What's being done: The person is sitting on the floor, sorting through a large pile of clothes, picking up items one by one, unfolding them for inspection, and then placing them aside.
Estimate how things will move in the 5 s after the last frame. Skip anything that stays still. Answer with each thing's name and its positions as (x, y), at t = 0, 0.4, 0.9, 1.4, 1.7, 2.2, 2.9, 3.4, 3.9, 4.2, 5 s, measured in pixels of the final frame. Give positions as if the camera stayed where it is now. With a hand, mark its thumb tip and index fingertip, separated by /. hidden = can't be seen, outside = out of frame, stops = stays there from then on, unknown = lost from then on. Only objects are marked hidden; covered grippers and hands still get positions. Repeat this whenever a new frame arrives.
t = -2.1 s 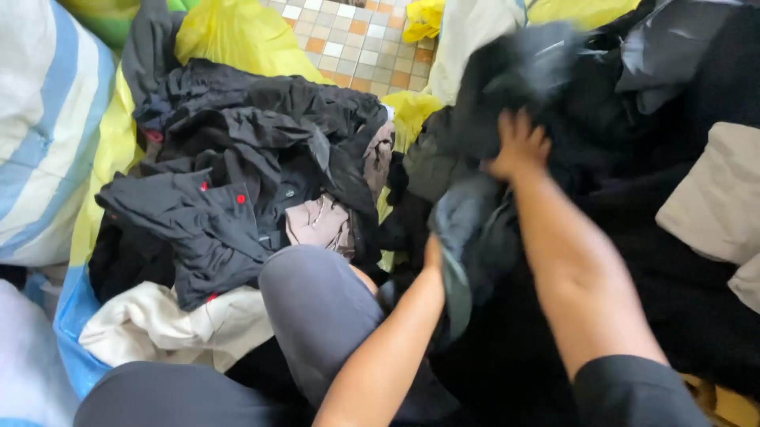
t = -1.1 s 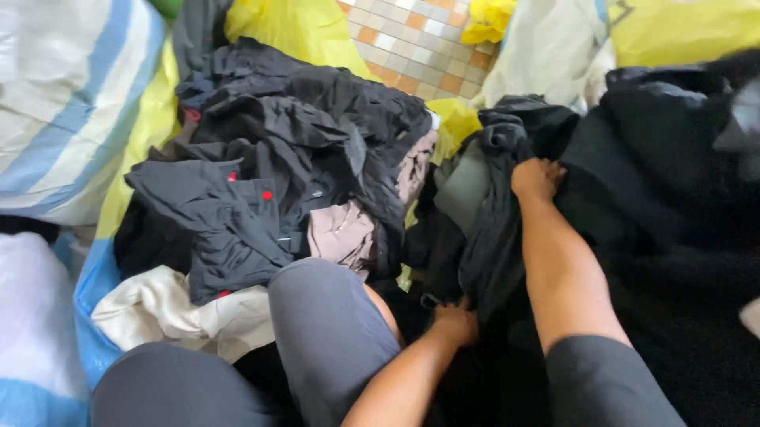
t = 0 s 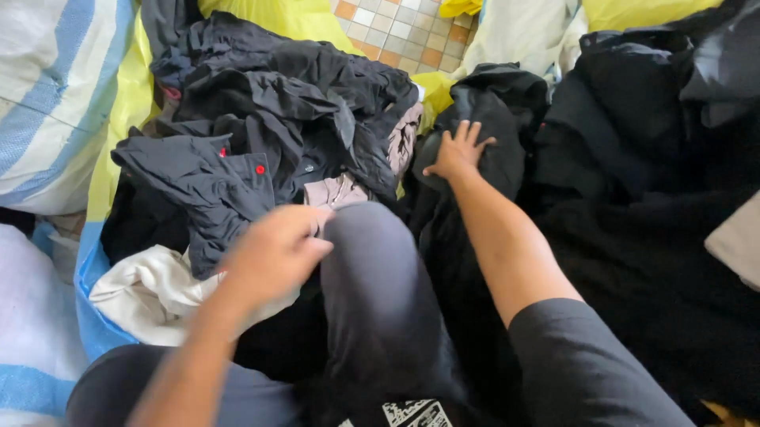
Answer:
dark grey-black garment: (481, 160) (397, 182) stops
cream trousers: (160, 294) (160, 294) (203, 293) (155, 295) (50, 320) (53, 296) (140, 263) (145, 266) (149, 257) (91, 303) (208, 237)
black garment with red buttons: (214, 192) (214, 192) (188, 199) (67, 223) stops
left hand: (320, 244)/(326, 218) (227, 270)/(206, 246) (216, 276)/(204, 254) (157, 229)/(148, 218) (32, 255)/(30, 255) outside (10, 278)/outside (201, 313)/(175, 326) (148, 292)/(145, 311) (36, 291)/(46, 303) (194, 277)/(172, 286)
right hand: (426, 173)/(444, 133) (324, 148)/(325, 122) (248, 233)/(273, 190) (201, 212)/(184, 180) (196, 276)/(167, 232) (384, 54)/(374, 52) (331, 70)/(344, 57) (253, 239)/(289, 229) (237, 170)/(275, 184) (276, 82)/(291, 87) (291, 305)/(286, 284)

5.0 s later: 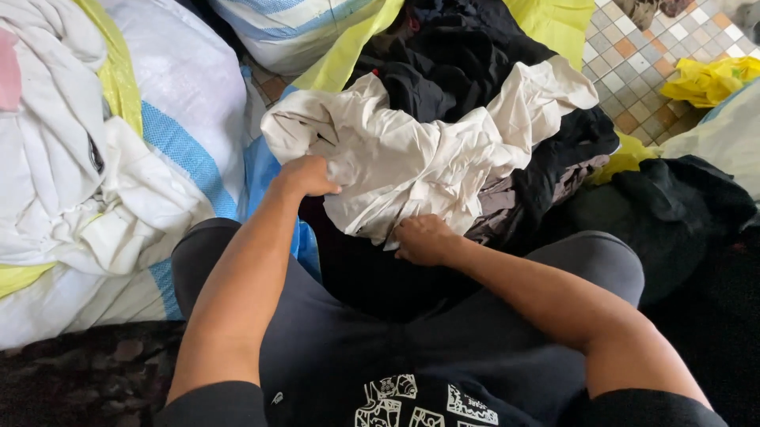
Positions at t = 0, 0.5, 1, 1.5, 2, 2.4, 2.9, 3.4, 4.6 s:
cream trousers: (410, 160) (413, 148) (413, 145) (410, 145) (419, 148) (412, 157) (418, 148) (418, 124) (408, 140)
left hand: (342, 182)/(320, 179) (418, 186)/(411, 174) (417, 178)/(426, 160) (420, 170)/(411, 173) (408, 191)/(397, 197) (369, 180)/(347, 170) (368, 183)/(331, 171) (302, 91)/(306, 82) (308, 88)/(296, 94)
right hand: (397, 256)/(401, 236) (406, 199)/(432, 189) (429, 186)/(428, 178) (435, 169)/(424, 148) (465, 136)/(458, 130) (447, 168)/(436, 148) (376, 225)/(394, 161) (419, 192)/(419, 128) (453, 213)/(455, 196)

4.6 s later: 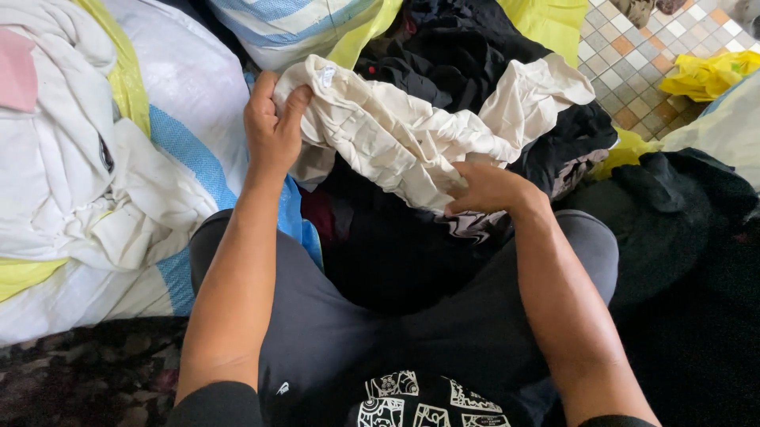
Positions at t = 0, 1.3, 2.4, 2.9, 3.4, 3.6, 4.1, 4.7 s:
cream trousers: (404, 136) (425, 138) (403, 145) (446, 65) (464, 73) (430, 104) (415, 140) (401, 145)
left hand: (305, 87)/(293, 93) (348, 145)/(356, 122) (294, 83)/(283, 107) (432, 56)/(415, 17) outside outside (409, 162)/(381, 156) (355, 94)/(347, 102)
right hand: (451, 208)/(453, 192) (513, 114)/(513, 121) (488, 146)/(492, 132) (478, 60)/(452, 31) (483, 117)/(540, 21) (435, 96)/(454, 75) (422, 149)/(421, 160) (489, 119)/(493, 112)

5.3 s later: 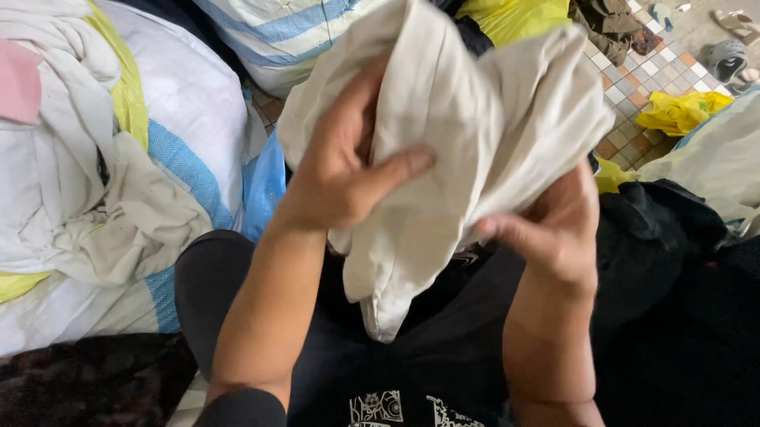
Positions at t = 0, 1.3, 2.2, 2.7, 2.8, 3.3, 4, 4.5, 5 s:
cream trousers: (445, 148) (397, 171) (399, 161) (529, 116) (617, 127) (665, 268) (662, 259) (658, 243) (658, 243)
taupe trousers: (481, 229) (481, 229) (481, 229) (481, 229) (481, 229) (481, 229) (481, 229) (481, 229) (474, 211)
left hand: (433, 153)/(427, 58) (400, 160)/(371, 160) (422, 158)/(392, 170) (481, 222)/(447, 125) (526, 241)/(499, 149) (572, 360)/(601, 316) (552, 227)/(560, 216) (377, 137)/(363, 95) (367, 168)/(367, 125)
right hand: (483, 229)/(528, 117) (375, 189)/(407, 163) (401, 166)/(412, 149) (482, 151)/(531, 123) (562, 155)/(639, 126) (633, 305)/(680, 292) (649, 219)/(711, 221) (465, 152)/(475, 135) (457, 236)/(439, 206)

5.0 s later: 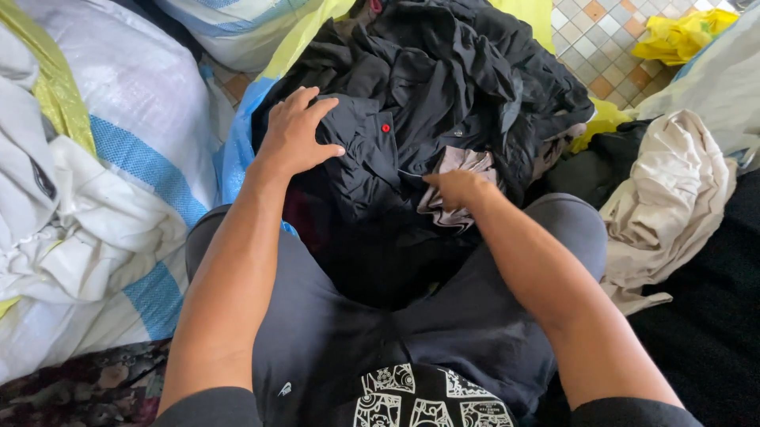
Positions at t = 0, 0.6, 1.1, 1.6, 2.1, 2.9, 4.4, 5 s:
taupe trousers: (461, 184) (435, 140) (263, 103) (301, 183) (278, 157) (328, 144) (361, 130) (349, 123)
left hand: (340, 152)/(334, 104) (404, 198)/(399, 115) (194, 74)/(199, 50) (246, 153)/(271, 115) (241, 141)/(263, 109) (214, 74)/(288, 68) (325, 131)/(327, 135) (359, 171)/(339, 169)
right hand: (447, 208)/(425, 178) (399, 159)/(408, 145) (381, 204)/(383, 174) (350, 228)/(326, 163) (379, 299)/(362, 246) (366, 150)/(367, 134) (418, 125)/(417, 126) (398, 147)/(415, 150)

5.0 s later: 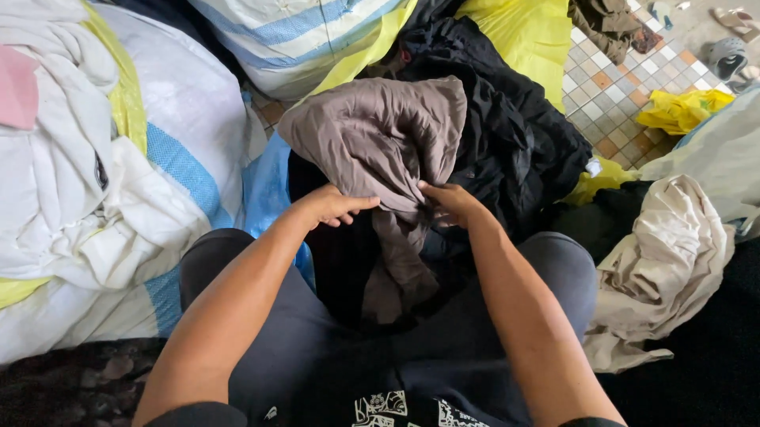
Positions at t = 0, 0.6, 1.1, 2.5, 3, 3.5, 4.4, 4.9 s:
taupe trousers: (382, 154) (370, 130) (374, 148) (353, 154) (350, 150) (347, 155) (360, 168) (370, 190)
left hand: (381, 200)/(361, 197) (290, 106)/(335, 131) (371, 174)/(368, 178) (374, 261)/(408, 238) unknown
right hand: (417, 183)/(433, 188) (496, 124)/(445, 141) (406, 160)/(405, 161) (367, 266)/(349, 227) (374, 269)/(343, 229) (353, 262)/(358, 237) (431, 145)/(451, 147) (468, 161)/(477, 161)

